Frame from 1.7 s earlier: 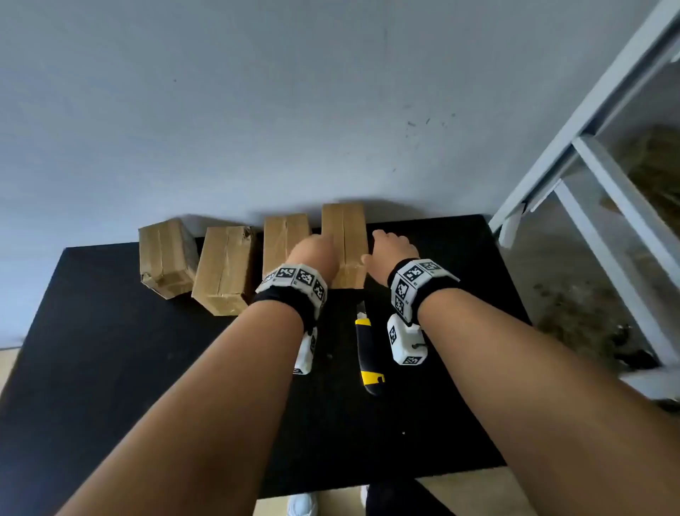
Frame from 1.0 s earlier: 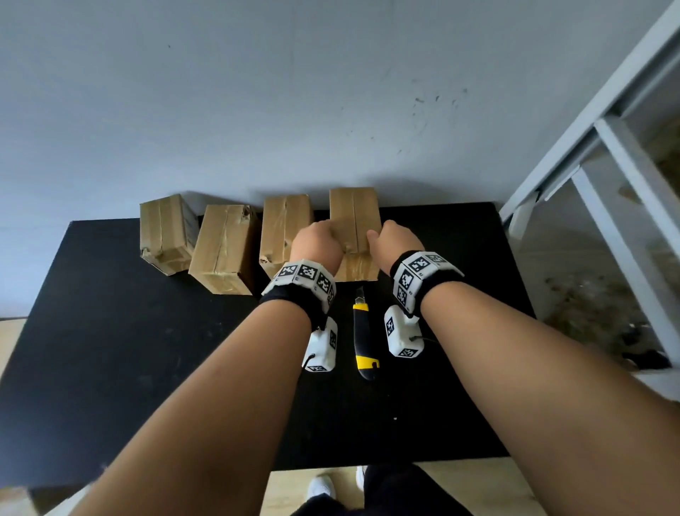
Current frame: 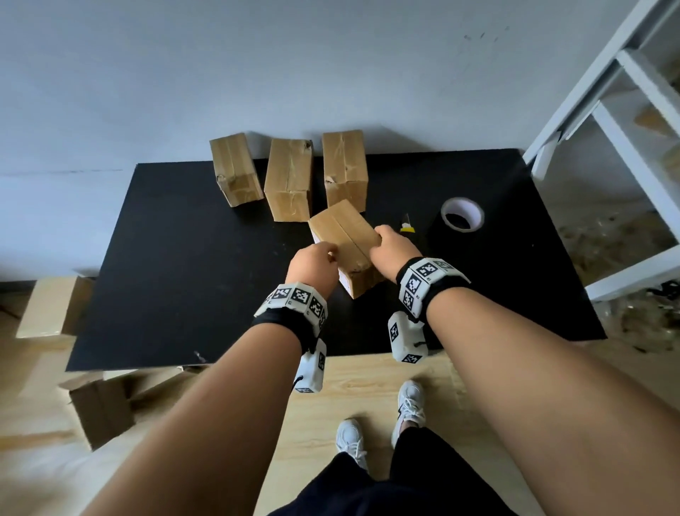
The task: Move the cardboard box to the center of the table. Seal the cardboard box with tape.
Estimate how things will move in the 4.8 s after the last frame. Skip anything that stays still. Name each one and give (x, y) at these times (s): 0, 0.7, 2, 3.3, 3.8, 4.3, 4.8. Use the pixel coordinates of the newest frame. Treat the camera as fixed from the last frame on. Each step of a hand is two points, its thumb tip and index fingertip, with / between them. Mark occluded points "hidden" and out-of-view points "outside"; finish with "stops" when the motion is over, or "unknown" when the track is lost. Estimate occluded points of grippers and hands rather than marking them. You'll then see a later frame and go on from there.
left hand: (328, 259)/(335, 245) (363, 264)/(359, 244) (359, 261)/(356, 249) (376, 233)/(378, 227) (430, 235)/(432, 229) (429, 237)/(431, 230) (463, 210)/(456, 203)
right hand: (378, 249)/(376, 229) (382, 257)/(377, 242) (373, 260)/(382, 245) (441, 235)/(435, 231) (477, 238)/(462, 221) (480, 230)/(465, 224) (477, 208)/(466, 202)

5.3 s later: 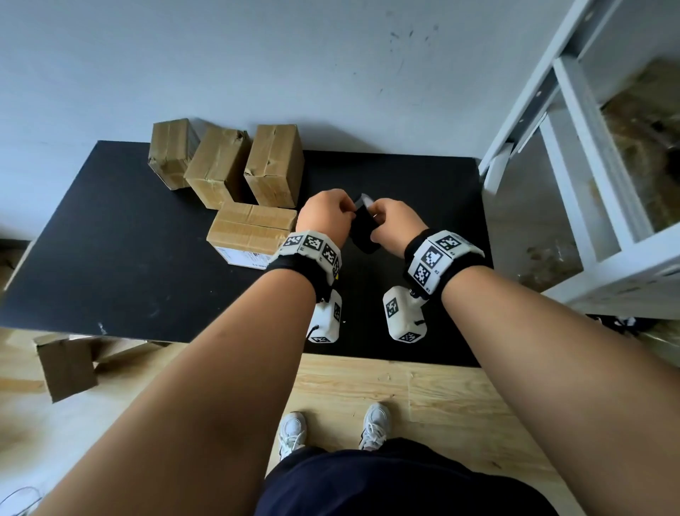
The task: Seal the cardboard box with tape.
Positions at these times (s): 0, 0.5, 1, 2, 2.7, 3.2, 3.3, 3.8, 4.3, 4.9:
roll of black tape: (364, 223) (362, 224) (355, 233) (336, 246) (310, 259) (312, 260) (312, 260) (311, 261) (309, 261) (304, 247)
left hand: (349, 212)/(354, 211) (343, 203)/(348, 203) (336, 209)/(338, 211) (295, 216)/(281, 229) (270, 235)/(263, 244) (271, 240)/(260, 248) (273, 240)/(261, 249) (279, 230)/(266, 241) (273, 241)/(283, 231) (268, 239)/(273, 225)
right hand: (370, 230)/(365, 217) (366, 220)/(365, 222) (356, 221)/(358, 225) (312, 220)/(334, 234) (289, 237)/(308, 247) (290, 239)/(311, 248) (289, 240)/(311, 248) (290, 241)/(310, 251) (291, 240)/(312, 248) (292, 226)/(307, 238)

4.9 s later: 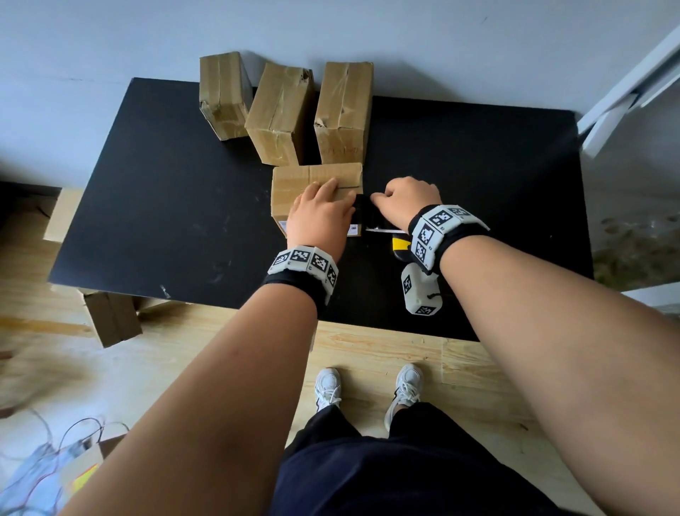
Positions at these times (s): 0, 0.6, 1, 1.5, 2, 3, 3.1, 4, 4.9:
yellow and black utility knife: (401, 243) (401, 243) (401, 243) (401, 243) (436, 214) (400, 221) (397, 224) (396, 247) (397, 251)
left hand: (350, 206)/(353, 189) (356, 203)/(356, 199) (364, 196)/(353, 190) (362, 199)/(353, 188) (366, 196)/(357, 185) (345, 212)/(360, 192) (346, 211)/(360, 193) (352, 210)/(352, 203) (350, 203)/(343, 197)
right hand: (374, 191)/(387, 205) (378, 188)/(386, 196) (420, 225)/(425, 207) (405, 242)/(414, 223) (434, 241)/(450, 229) (407, 225)/(403, 202) (402, 222)/(399, 192) (387, 233)/(389, 201) (389, 243)/(384, 204)

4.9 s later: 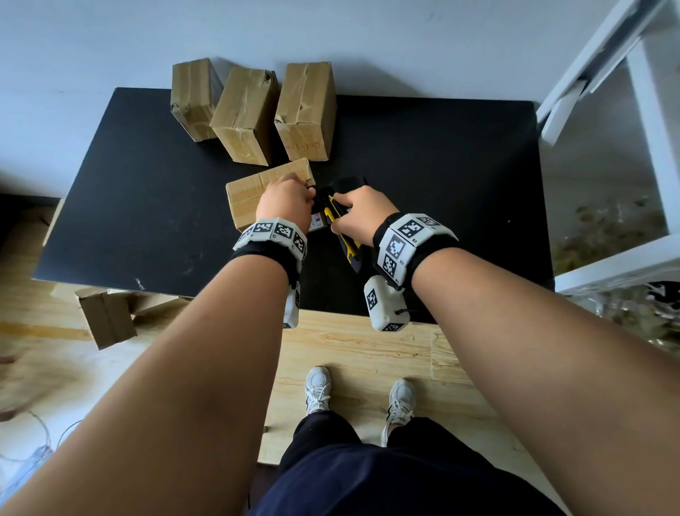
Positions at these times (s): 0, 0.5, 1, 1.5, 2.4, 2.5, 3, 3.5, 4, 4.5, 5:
roll of black tape: (346, 194) (346, 194) (346, 194) (346, 194) (342, 210) (341, 215) (349, 210) (390, 207) stops
yellow and black utility knife: (342, 232) (355, 258) (390, 240) (413, 221) hidden hidden hidden hidden hidden (387, 215) (387, 215)
left hand: (309, 193)/(305, 188) (308, 193)/(300, 189) (307, 190)/(301, 189) (313, 186)/(300, 188) (316, 201)/(307, 197) (315, 205)/(307, 200) (314, 207)/(307, 203) (297, 202)/(308, 200) (289, 195)/(304, 186) (289, 209)/(303, 175) (288, 206)/(306, 179)
right hand: (336, 226)/(335, 191) (347, 254)/(340, 233) (376, 235)/(379, 233) (408, 226)/(406, 226) (342, 193)/(345, 173) (336, 205)/(344, 186) (344, 207)/(335, 195) (380, 225)/(385, 217) (351, 199)/(341, 186) (321, 193)/(324, 194) (327, 196)/(321, 192)

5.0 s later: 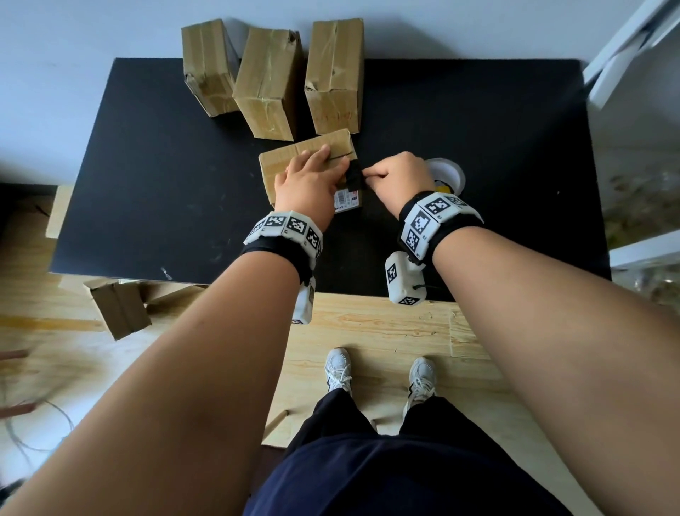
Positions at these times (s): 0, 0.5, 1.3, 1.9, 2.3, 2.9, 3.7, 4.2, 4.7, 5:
left hand: (329, 184)/(347, 153) (330, 180)/(351, 160) (350, 169)/(353, 170) (355, 171)/(352, 175) (355, 171)/(352, 169) (355, 178)/(349, 170) (356, 182)/(346, 166) (355, 181)/(345, 165) (346, 178)/(348, 162) (344, 181)/(347, 162)
right hand: (371, 172)/(362, 167) (366, 176)/(363, 176) (364, 173)/(361, 179) (356, 191)/(360, 172) (366, 186)/(369, 187) (362, 182)/(367, 180) (387, 195)/(375, 187) (364, 183)/(361, 185) (367, 177)/(363, 182) (367, 175)/(370, 169)

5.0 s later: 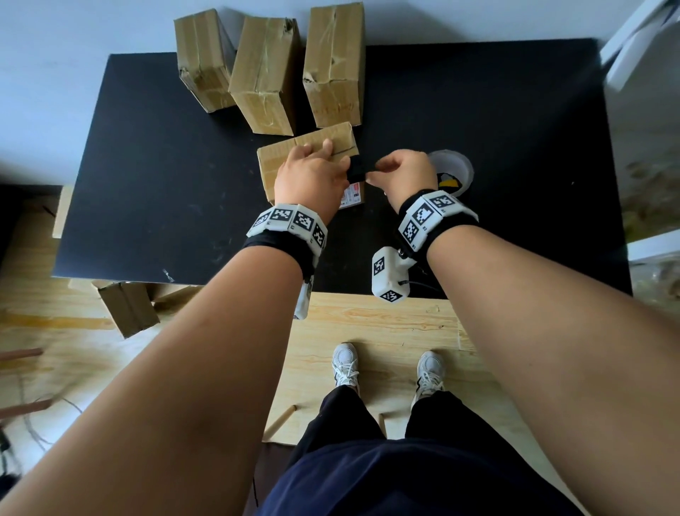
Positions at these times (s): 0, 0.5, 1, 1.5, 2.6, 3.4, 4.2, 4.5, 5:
cardboard box with white label: (309, 166) (308, 165) (309, 166) (312, 177) (343, 160) stops
left hand: (346, 177)/(349, 157) (341, 171)/(348, 153) (331, 177)/(349, 153) (321, 185)/(342, 173) (322, 178)/(312, 194) (310, 187)/(317, 179) (321, 194)/(316, 173) (337, 180)/(313, 175) (317, 162)/(308, 184)
right hand: (369, 170)/(373, 163) (360, 175)/(363, 175) (374, 182)/(372, 183) (358, 145)/(358, 140) (361, 171)/(376, 171) (350, 177)/(350, 160) (346, 171)/(355, 165) (347, 171)/(352, 160) (347, 173)/(350, 162)

